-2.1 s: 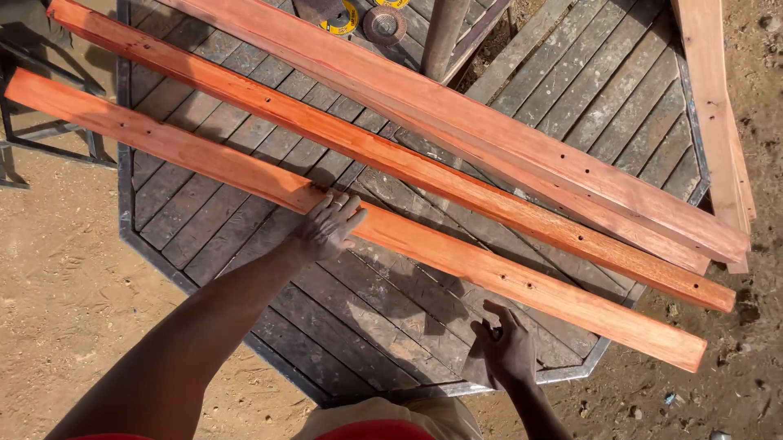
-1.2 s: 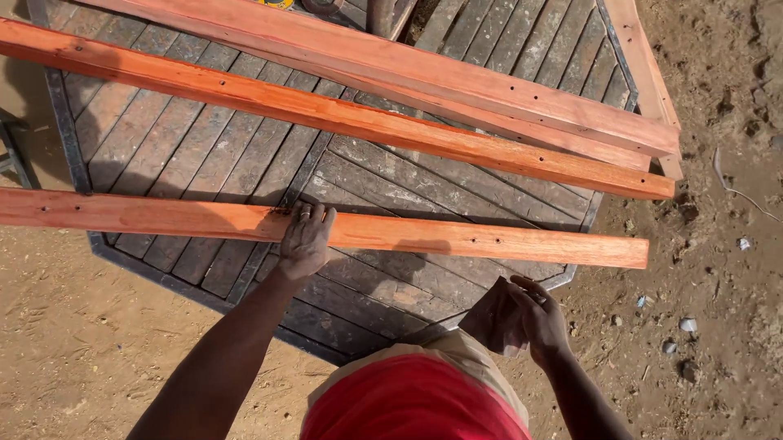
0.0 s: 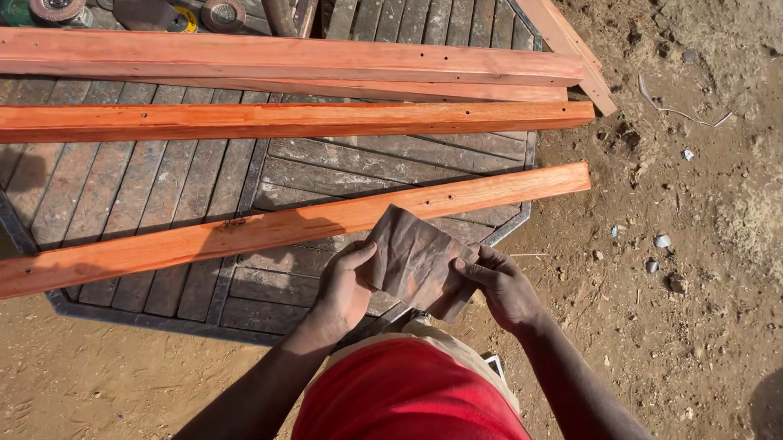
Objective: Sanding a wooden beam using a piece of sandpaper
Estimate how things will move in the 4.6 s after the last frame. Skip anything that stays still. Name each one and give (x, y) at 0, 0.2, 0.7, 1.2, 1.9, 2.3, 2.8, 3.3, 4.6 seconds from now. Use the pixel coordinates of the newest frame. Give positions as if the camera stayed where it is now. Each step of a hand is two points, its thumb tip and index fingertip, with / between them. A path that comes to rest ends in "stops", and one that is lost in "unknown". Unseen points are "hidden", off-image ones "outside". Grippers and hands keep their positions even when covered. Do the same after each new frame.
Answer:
piece of sandpaper: (418, 262) (440, 268) (494, 268) (509, 263) (515, 255) (482, 269) (460, 296) (594, 234) (579, 181)
left hand: (376, 247)/(374, 252) (413, 260)/(408, 254) (481, 265)/(475, 260) (520, 253)/(507, 240) (511, 246)/(492, 234) (458, 276)/(438, 250) (430, 292)/(421, 263) (385, 230)/(370, 211) (388, 228)/(380, 185)
right hand: (456, 266)/(458, 265) (471, 263)/(468, 261) (499, 256)/(500, 249) (522, 262)/(523, 251) (529, 239)/(526, 241) (508, 273)/(486, 270) (476, 292)/(468, 285) (608, 233)/(611, 225) (583, 203)/(581, 181)

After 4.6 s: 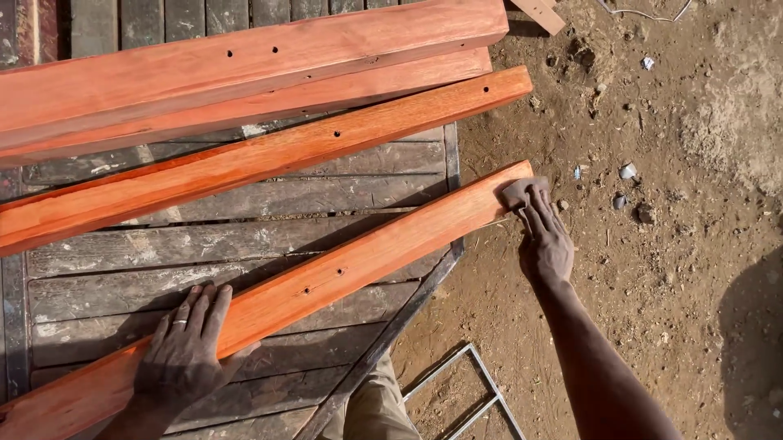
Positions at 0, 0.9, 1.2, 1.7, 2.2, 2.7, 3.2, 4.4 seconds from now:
orange wooden beam with a dark knot: (61, 406) (69, 401) (70, 399) (73, 396) (80, 395) (70, 397) (84, 384) (116, 360)
piece of sandpaper: (524, 193) (492, 196) (499, 195) (510, 196) (449, 210) (513, 176) (519, 194) (441, 214)
right hand: (533, 225)/(526, 194) (463, 229)/(483, 195) (462, 211)/(498, 200) (497, 205)/(502, 205) (454, 230)/(440, 209) (519, 194)/(510, 181) (513, 196)/(508, 209) (436, 229)/(440, 218)

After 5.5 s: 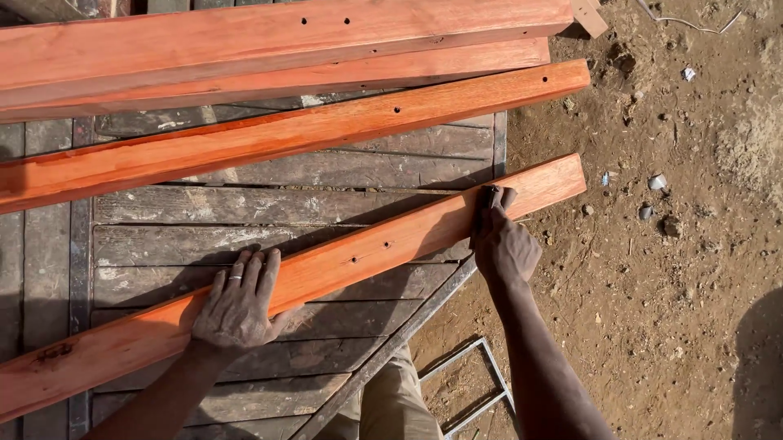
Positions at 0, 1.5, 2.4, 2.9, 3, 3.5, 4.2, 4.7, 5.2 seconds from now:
orange wooden beam with a dark knot: (98, 354) (102, 355) (93, 355) (86, 353) (78, 360) (67, 364) (65, 366) (67, 365) (78, 363)
piece of sandpaper: (489, 205) (321, 277) (303, 298) (273, 314) (158, 381) (405, 275) (366, 265) (246, 309) (194, 321)
left hand: (289, 313)/(277, 253) (55, 342)/outside (61, 344)/(24, 317) (58, 343)/(30, 322) (56, 346)/(29, 326) (52, 340)/(22, 316) (52, 342)/(25, 316) (48, 345)/(16, 322) (55, 344)/(26, 319)
right hand: (488, 236)/(492, 210) (321, 295)/(328, 257) (305, 299)/(310, 287) (281, 324)/(288, 290) (162, 404)/(167, 363) (392, 300)/(399, 280) (346, 291)/(348, 260) (216, 335)/(227, 303) (157, 354)/(169, 318)

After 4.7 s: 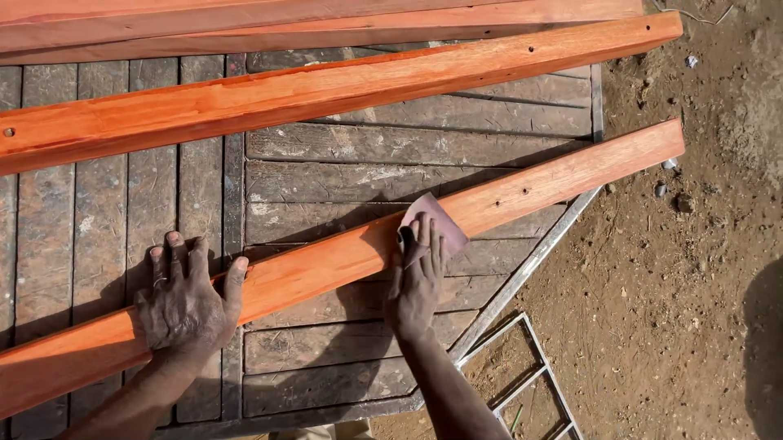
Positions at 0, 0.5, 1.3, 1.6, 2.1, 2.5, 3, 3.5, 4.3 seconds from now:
orange wooden beam with a dark knot: (232, 297) (239, 297) (236, 301) (269, 276) (325, 261) (327, 258) (305, 272) (281, 307) (277, 279)
piece of sandpaper: (432, 227) (372, 244) (573, 170) (470, 208) (662, 141) (684, 129) (473, 232) (437, 289) (85, 349)
left hand: (241, 265)/(203, 245) (244, 265)/(207, 244) (240, 262)/(200, 241) (390, 216)/(362, 175) (426, 215)/(389, 171) (422, 213)/(392, 168) (422, 207)/(395, 173) (458, 305)/(419, 265) (136, 330)/(70, 324)
right hand: (399, 254)/(414, 222) (336, 278)/(350, 241) (545, 186)/(558, 166) (464, 240)/(454, 212) (653, 158)/(645, 141) (671, 150)/(653, 159) (474, 244)/(459, 237) (449, 299)/(415, 284) (403, 186)/(414, 187)

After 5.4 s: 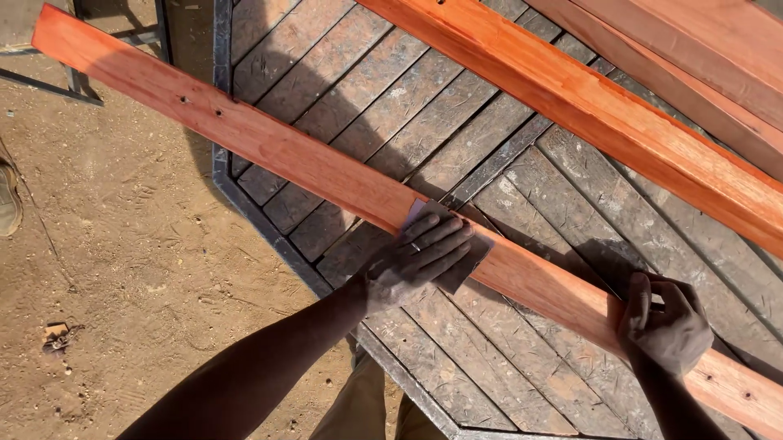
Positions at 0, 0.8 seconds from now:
piece of sandpaper: (447, 244) (331, 174)
left hand: (434, 249)/(470, 242) (331, 202)/(325, 183)

